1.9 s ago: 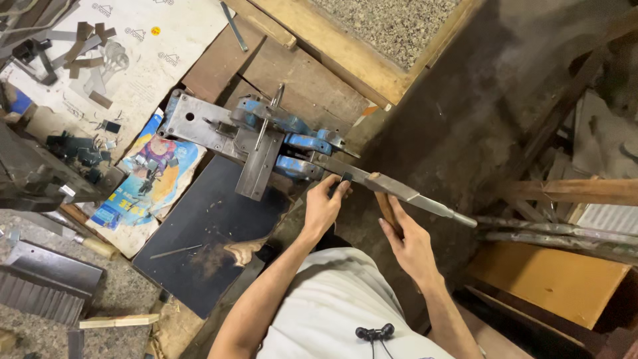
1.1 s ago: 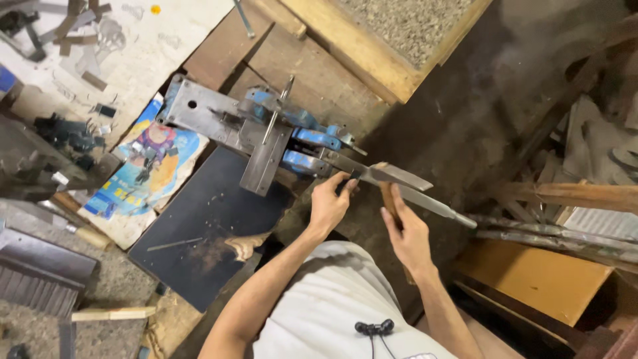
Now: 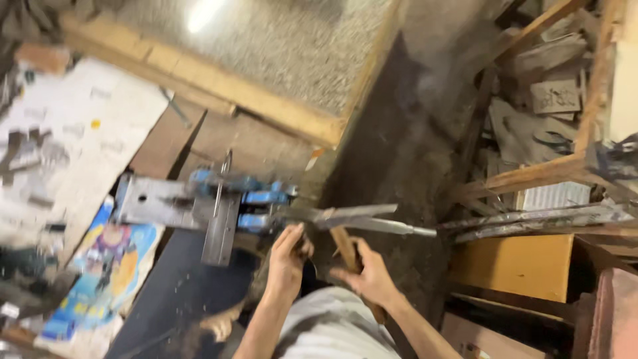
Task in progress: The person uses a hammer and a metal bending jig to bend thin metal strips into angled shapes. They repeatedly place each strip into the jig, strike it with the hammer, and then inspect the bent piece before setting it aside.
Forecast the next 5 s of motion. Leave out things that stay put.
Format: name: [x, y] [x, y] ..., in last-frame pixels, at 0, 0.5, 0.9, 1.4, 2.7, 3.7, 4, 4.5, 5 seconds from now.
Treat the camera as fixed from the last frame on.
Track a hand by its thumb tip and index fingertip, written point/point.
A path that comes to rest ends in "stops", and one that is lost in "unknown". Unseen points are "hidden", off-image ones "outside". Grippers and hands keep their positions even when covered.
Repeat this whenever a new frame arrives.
wooden-handled hammer: [347, 249] [338, 259] [333, 259] [362, 247] [362, 225] [312, 252] [258, 340] outside outside
dark thin metal strip: [302, 248] [295, 262] [319, 275] [321, 262] [326, 219] [266, 274] outside outside outside
left hand: [299, 229]/[299, 238] [259, 237]/[268, 237] [320, 282]/[319, 266] [327, 264]/[325, 258] [332, 221]/[333, 215] [277, 269]/[278, 264] outside outside outside
right hand: [333, 270]/[342, 240] [326, 282]/[331, 252] [328, 288]/[328, 255] [356, 270]/[356, 240] [363, 237]/[364, 212] [329, 248]/[320, 213] [271, 321]/[257, 296] outside outside

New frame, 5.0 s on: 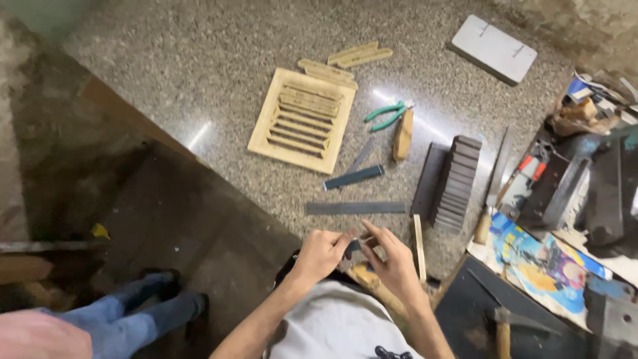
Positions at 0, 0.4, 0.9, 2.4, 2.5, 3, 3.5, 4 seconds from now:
dark thin metal strip: [351, 246] [359, 204] [324, 156] [308, 150] stops
dark thin metal strip: [354, 177] [354, 177] [354, 177] [348, 152] [336, 149] [333, 145] [330, 147] [315, 148]
left hand: [356, 229]/[345, 248] [362, 201]/[351, 209] [316, 168]/[321, 167] [316, 139]/[316, 126] [312, 129]/[312, 119] [305, 122]/[308, 116] [308, 115]/[309, 107] [306, 124]/[314, 130]
right hand: [365, 250]/[364, 225] [365, 214]/[365, 204] [340, 175]/[342, 167] [376, 161]/[381, 156] [362, 154]/[366, 147] [360, 151]/[366, 143] [353, 158]/[357, 155] [323, 156]/[327, 149]

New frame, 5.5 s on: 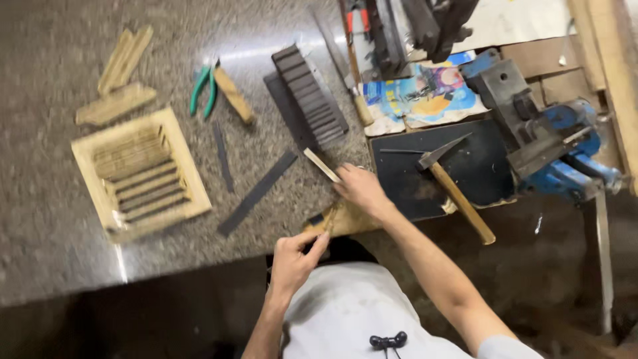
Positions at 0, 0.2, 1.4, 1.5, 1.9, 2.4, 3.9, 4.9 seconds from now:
wooden-handled hammer: [451, 188] [451, 188] [434, 181] [443, 188] [416, 199] [385, 196] [451, 181] [436, 162]
dark thin metal strip: [324, 225] [335, 233] [332, 218] [340, 211] [343, 199] [340, 195] [340, 212] [235, 214]
angled wooden slat: [323, 167] [301, 168] [284, 181] stops
left hand: [323, 239]/[320, 242] [341, 239]/[338, 254] [333, 206]/[339, 205] [340, 198]/[345, 196] [344, 187]/[350, 188] [341, 187]/[347, 187] [354, 202]/[350, 214] [230, 213]/[230, 216]
right hand: [332, 188]/[338, 178] [309, 185]/[318, 179] [431, 194]/[443, 174] [436, 194]/[440, 176] [415, 213]/[417, 180] [388, 210]/[378, 186] [446, 180]/[448, 163] [248, 207]/[244, 203]

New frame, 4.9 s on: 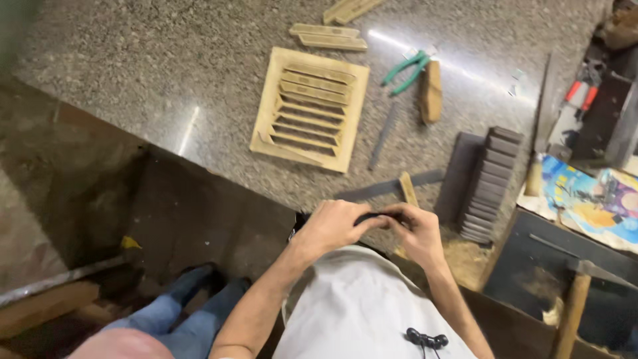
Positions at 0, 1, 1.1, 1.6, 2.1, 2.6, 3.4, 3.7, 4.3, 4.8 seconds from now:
dark thin metal strip: [371, 216] [311, 136] [310, 134] [295, 130] [295, 124] [292, 123] [302, 111] [312, 98] [323, 105] [325, 112]
left hand: [375, 218]/[367, 216] [287, 135]/[289, 126] [287, 121]/[292, 115] [281, 115]/[288, 121] [277, 113]/[284, 121] [275, 104]/[285, 116] [306, 124]/[311, 113] [306, 116]/[316, 107] [321, 117]/[330, 110] [328, 124]/[333, 117]
right hand: [382, 217]/[380, 210] [330, 165]/[335, 157] [327, 167]/[332, 157] [329, 161]/[325, 149] [330, 149]/[329, 143] [328, 153]/[325, 143] [326, 146]/[330, 140] [345, 139]/[348, 133] [342, 144]/[345, 139] [340, 142]/[344, 138]

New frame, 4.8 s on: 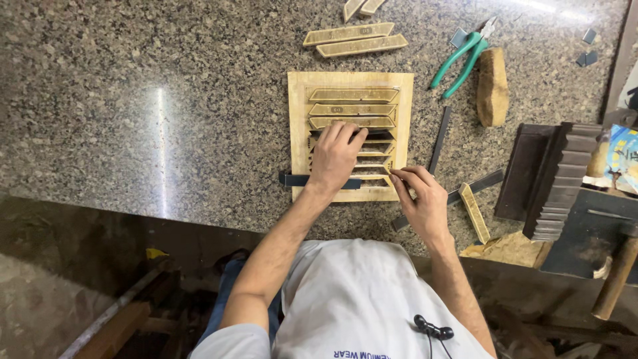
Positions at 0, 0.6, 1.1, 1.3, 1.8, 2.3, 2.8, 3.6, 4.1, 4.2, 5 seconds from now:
dark thin metal strip: [321, 182] [321, 182] [321, 182] [321, 182] [323, 191] [350, 154] [358, 161] [352, 146] [351, 134] [351, 134] [361, 137]
left hand: [357, 140]/[362, 130] [364, 137]/[364, 127] [333, 143]/[338, 130] [285, 165]/[277, 151] [300, 205]/[290, 188] [294, 162]/[290, 154] [292, 161]/[291, 156] [296, 158]/[292, 151] [302, 159]/[299, 150] [305, 158]/[302, 149] [353, 148]/[365, 136]
right hand: [392, 177]/[394, 170] [387, 179]/[388, 171] [389, 180]/[390, 172] [389, 182]/[389, 174] [351, 190]/[351, 176] [388, 157]/[383, 153] [401, 163]/[395, 156] [391, 148]/[385, 140] [391, 146]/[383, 135] [392, 150]/[383, 136] [479, 92]/[520, 73]

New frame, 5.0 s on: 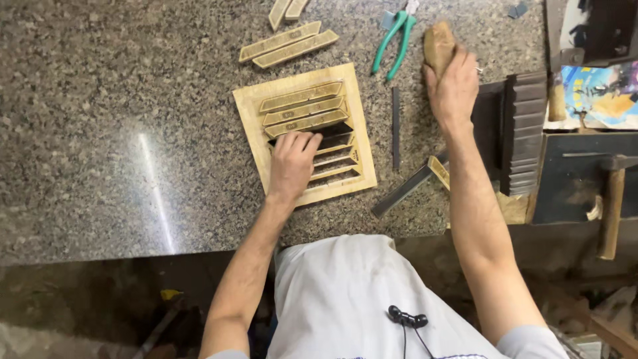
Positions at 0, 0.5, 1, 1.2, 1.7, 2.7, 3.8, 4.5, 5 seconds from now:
dark thin metal strip: [317, 137] [314, 137] [314, 137] [309, 142] [304, 142] [306, 145] hidden hidden hidden
angled wooden slat: [444, 177] [444, 177] [444, 177] [444, 177] [444, 177] [444, 177] [307, 138] [298, 143] [313, 135]
wooden mallet block: [440, 55] [358, 154] [405, 156] [366, 154] [380, 149] [432, 116] [452, 97] stops
left hand: [312, 148]/[319, 135] [308, 152]/[318, 138] [304, 153]/[314, 139] [305, 152]/[316, 139] [285, 162]/[291, 148] [263, 167]/[257, 152] [266, 166]/[261, 155] [261, 159]/[255, 148] [263, 156]/[258, 147]
right hand: [424, 71]/[457, 45] [361, 176]/[377, 144] [380, 163]/[413, 148] [367, 174]/[379, 150] [376, 172]/[396, 149] [436, 137]/[461, 114] [309, 148]/[294, 134] [304, 149]/[299, 131] [323, 141]/[313, 128]

